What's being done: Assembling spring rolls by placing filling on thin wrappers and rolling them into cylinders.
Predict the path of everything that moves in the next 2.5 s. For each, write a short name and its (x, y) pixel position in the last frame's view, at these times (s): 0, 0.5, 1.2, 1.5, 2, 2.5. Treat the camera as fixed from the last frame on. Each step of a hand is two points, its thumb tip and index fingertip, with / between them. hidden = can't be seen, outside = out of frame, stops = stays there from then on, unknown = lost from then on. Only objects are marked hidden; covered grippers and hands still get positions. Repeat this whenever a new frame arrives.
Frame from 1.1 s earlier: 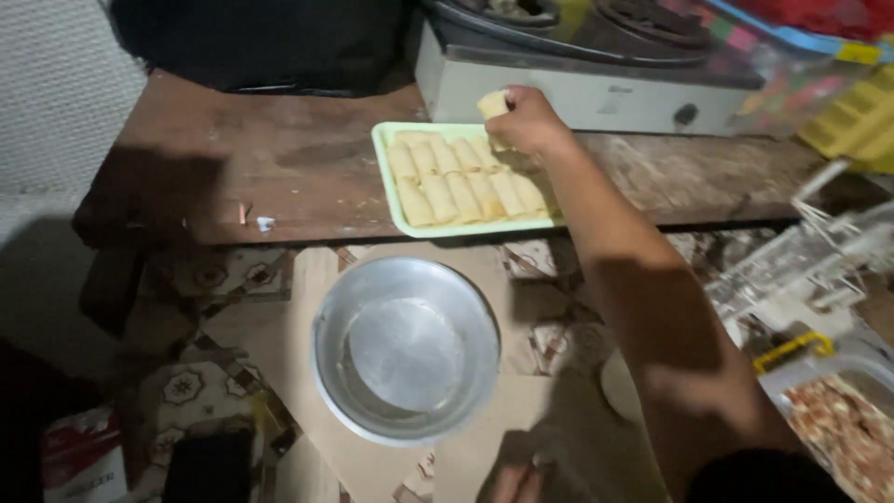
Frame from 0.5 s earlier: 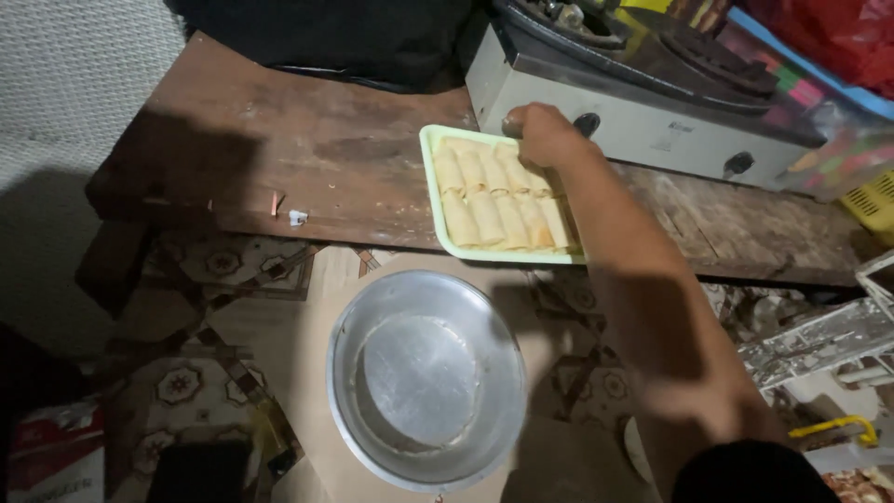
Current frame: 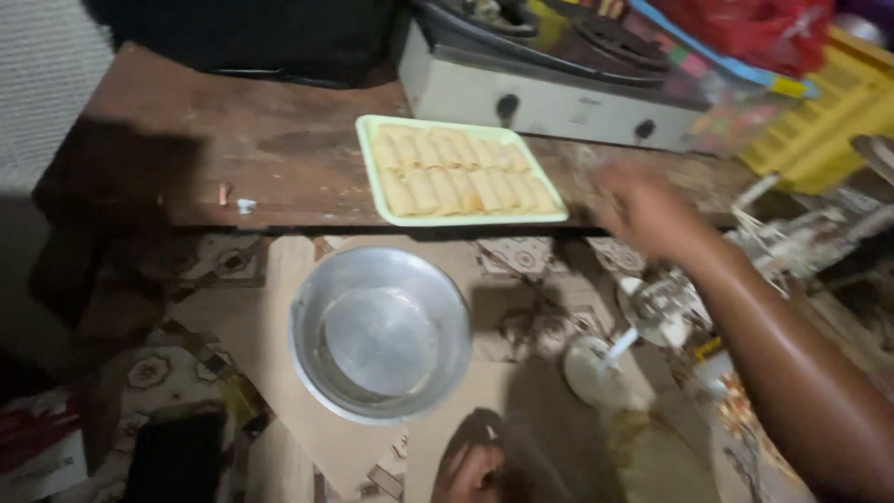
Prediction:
thin round yellow wrapper: (654, 458) (654, 458) (654, 458) (653, 481) (662, 483) (667, 484)
left hand: (514, 472)/(507, 472) outside/(527, 501) outside outside outside (642, 477)/(651, 483)
right hand: (601, 205)/(588, 189) outside outside outside outside outside

